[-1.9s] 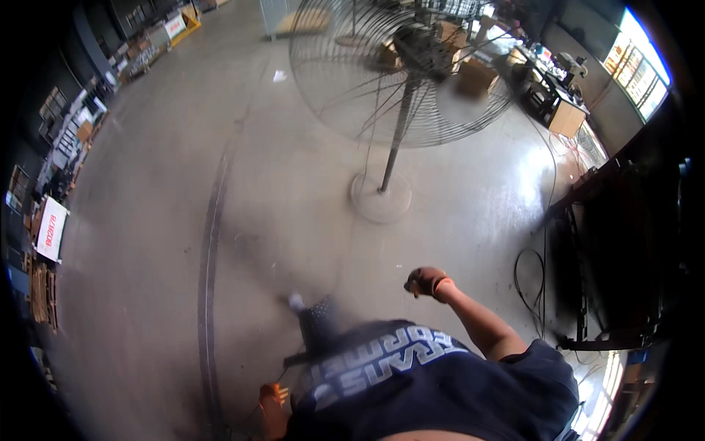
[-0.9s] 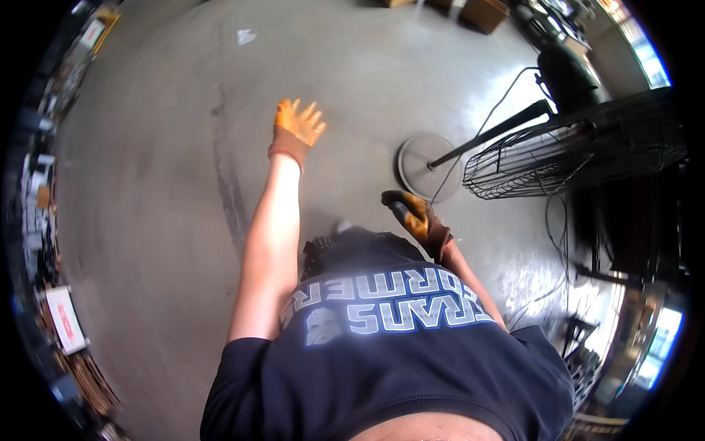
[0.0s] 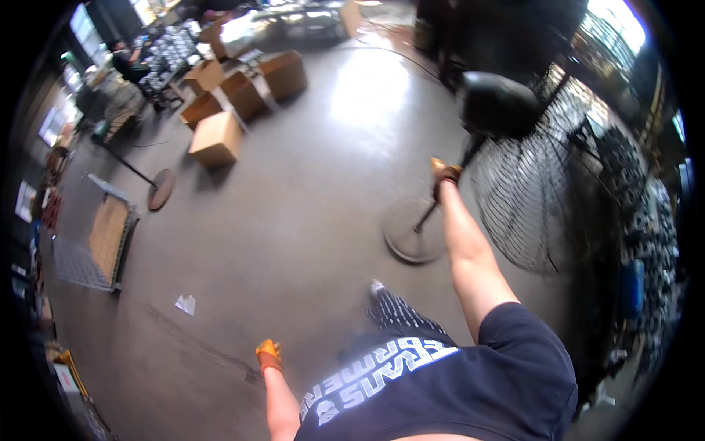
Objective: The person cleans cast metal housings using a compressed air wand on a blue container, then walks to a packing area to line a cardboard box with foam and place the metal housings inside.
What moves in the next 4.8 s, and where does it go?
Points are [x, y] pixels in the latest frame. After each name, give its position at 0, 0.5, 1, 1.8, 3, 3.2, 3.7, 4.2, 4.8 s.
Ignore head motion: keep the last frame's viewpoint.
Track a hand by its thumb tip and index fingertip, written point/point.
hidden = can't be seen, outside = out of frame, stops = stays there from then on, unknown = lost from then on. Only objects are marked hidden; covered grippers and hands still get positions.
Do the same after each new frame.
large black pedestal fan: [507, 132] [509, 139] [509, 142] [452, 108] [426, 103] [434, 102] [438, 103] [442, 97] [454, 104]
left hand: [269, 338]/[269, 338] [263, 346]/[263, 345] [263, 332]/[262, 330] [270, 351]/[269, 350] [277, 354]/[274, 353] [277, 350]/[273, 349] [277, 355]/[274, 355] [269, 349]/[271, 352] [262, 335]/[260, 333]
right hand: [438, 162]/[451, 168] [482, 155]/[486, 166] [476, 159]/[478, 167] [430, 162]/[433, 157] [406, 161]/[409, 164] [407, 164]/[411, 165] [409, 164]/[413, 164] [419, 157]/[422, 159] [438, 161]/[440, 157]

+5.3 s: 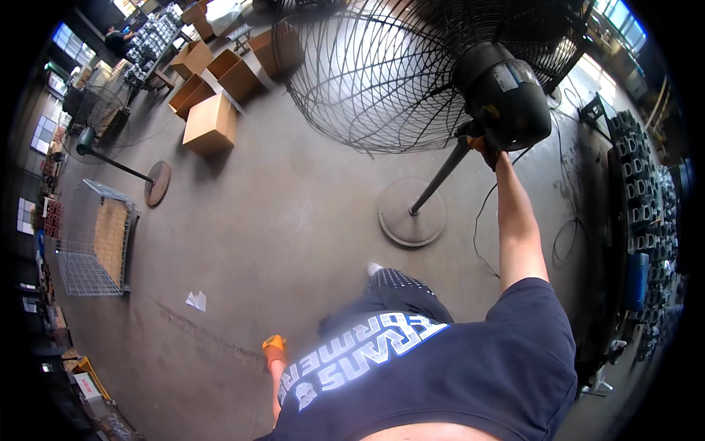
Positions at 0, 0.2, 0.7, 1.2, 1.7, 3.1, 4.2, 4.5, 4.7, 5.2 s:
large black pedestal fan: [487, 94] [482, 92] [476, 87] [469, 67] [478, 73] [503, 87] [495, 92] [496, 85] [509, 88] [509, 88]
left hand: [278, 336]/[276, 335] [271, 334]/[269, 334] [298, 361]/[297, 359] [329, 370]/[328, 370] [348, 369]/[346, 368] [342, 352]/[344, 351] [352, 356]/[351, 354] [343, 359]/[345, 359] [328, 362]/[327, 361] [256, 288]/[254, 284]
right hand: [477, 142]/[475, 137] [470, 137]/[466, 133] [461, 137]/[460, 136] [459, 128]/[457, 126] [469, 124]/[467, 122] [485, 132]/[480, 128] [482, 127]/[477, 126] [481, 129]/[481, 122] [497, 144]/[499, 141] [420, 254]/[414, 261]

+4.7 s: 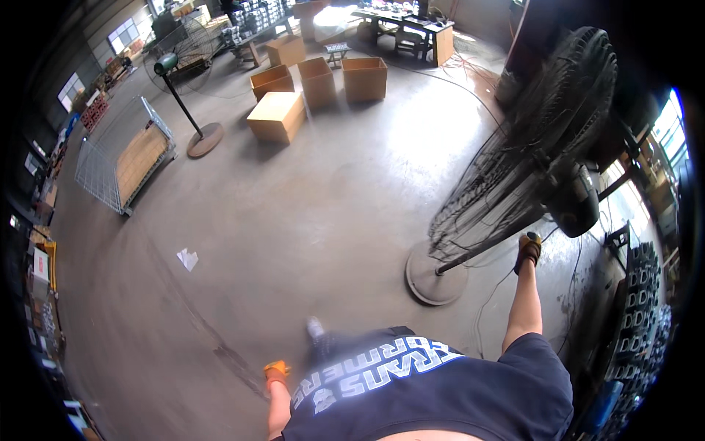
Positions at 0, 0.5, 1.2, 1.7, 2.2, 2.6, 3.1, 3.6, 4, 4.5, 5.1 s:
left hand: [286, 366]/[285, 365] [256, 269]/[256, 265] [328, 72]/[337, 79] [404, 29]/[409, 27] [323, 95]/[322, 99] [368, 73]/[369, 75] [374, 57]/[373, 59] [372, 55]/[371, 58] [354, 34]/[353, 37] [345, 27]/[347, 30] [350, 28]/[351, 31]
right hand: [525, 237]/[527, 235] [418, 308]/[409, 312] [332, 38]/[332, 30] [412, 69]/[412, 70] [435, 88]/[435, 90] [439, 66]/[440, 68] [440, 59]/[441, 61] [391, 18]/[392, 19] [374, 15]/[374, 17] [349, 22]/[349, 24] [317, 44]/[318, 45]

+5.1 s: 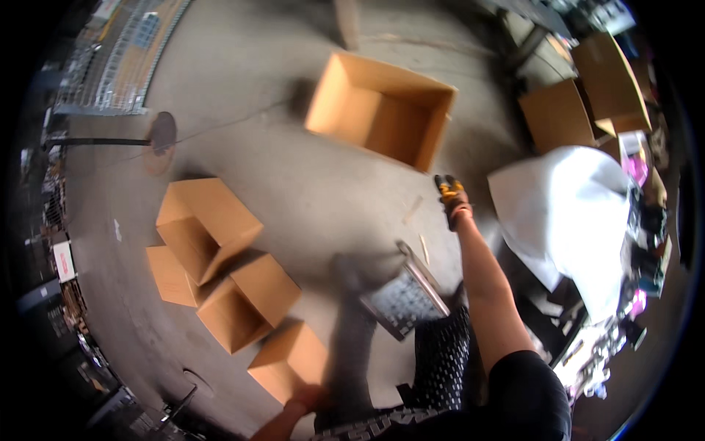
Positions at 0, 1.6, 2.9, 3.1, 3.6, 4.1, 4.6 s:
small folding stool with woven seat: [404, 300] [418, 191] hidden hidden [393, 130] [457, 162] [425, 179]
open cardboard box: [381, 112] [381, 112] [302, 141] [296, 144] [259, 90] [261, 71] [264, 52]
left hand: [333, 403]/[324, 400] [338, 413]/[339, 412] [301, 239]/[313, 249] [322, 183]/[333, 191] [376, 137]/[368, 142] [450, 176]/[442, 171] [394, 192]/[393, 200]
right hand: [432, 189]/[437, 185] [443, 201]/[444, 197] [336, 102]/[337, 94] [342, 99]/[343, 98] [274, 41]/[278, 42] [315, 65]/[316, 66] [319, 75]/[320, 74]

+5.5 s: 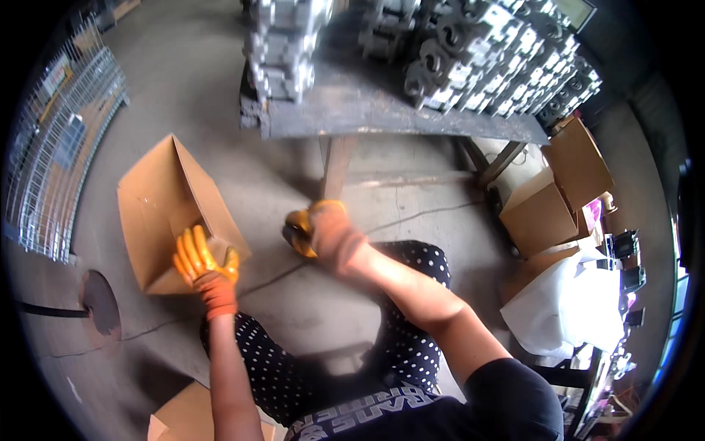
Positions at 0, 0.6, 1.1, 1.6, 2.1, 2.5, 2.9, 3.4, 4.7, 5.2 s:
open cardboard box: [178, 218] [222, 216] [230, 229] [271, 208] [265, 203] [255, 231] stops
bundle of white foam sheets: [567, 306] [567, 306] [567, 306] [568, 316] [559, 294] [523, 284] [550, 272] [556, 282] [545, 243] [544, 231]
single white foam sheet: hidden hidden hidden hidden hidden hidden hidden [579, 182] [434, 176] [520, 218]
left hand: [223, 247]/[194, 223] [227, 234]/[220, 225] [266, 266]/[263, 248] [240, 248]/[236, 239] [243, 261]/[237, 254] [257, 195]/[263, 188] [478, 204]/[490, 188] [552, 225]/[569, 207] [307, 170]/[305, 165] [458, 123]/[460, 65]
right hand: [286, 225]/[294, 224] [483, 273]/[487, 260] [528, 296]/[534, 291] [535, 306]/[556, 302] [528, 291]/[529, 293] [479, 237]/[483, 238] [575, 305]/[585, 297] [574, 249]/[576, 239] [553, 269]/[573, 272] [487, 255]/[523, 224]

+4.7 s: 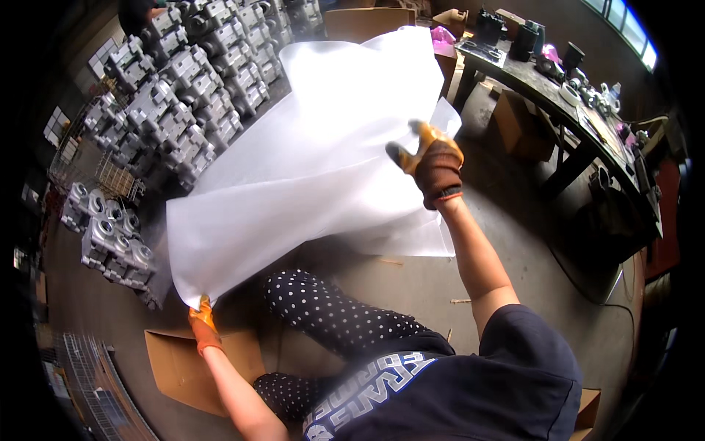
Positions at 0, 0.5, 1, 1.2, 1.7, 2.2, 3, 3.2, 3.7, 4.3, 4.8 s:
bundle of white foam sheets: [369, 143] [350, 143] [358, 140] [337, 147] [368, 142] [376, 183] [380, 172] [377, 188] [346, 217] [377, 177] [386, 179]
single white foam sheet: [259, 209] [229, 241] [229, 241] [268, 176] [252, 223] [190, 253] [160, 316] [150, 314] [196, 288] [169, 324] [196, 339]
left hand: [204, 300]/[202, 297] [178, 221]/[136, 210] [333, 154]/[306, 137] [241, 182]/[238, 181] [182, 284]/[167, 277] [139, 363]/[135, 358] outside outside [147, 426]/[156, 439] outside outside
right hand: [394, 155]/[416, 130] [324, 223]/[317, 173] [338, 265]/[321, 233] [349, 208]/[344, 200] [359, 158]/[348, 137] [396, 204]/[394, 192] [312, 218]/[310, 216] [350, 147]/[348, 140] [322, 199]/[283, 149] [296, 175]/[297, 174] [391, 195]/[394, 196]

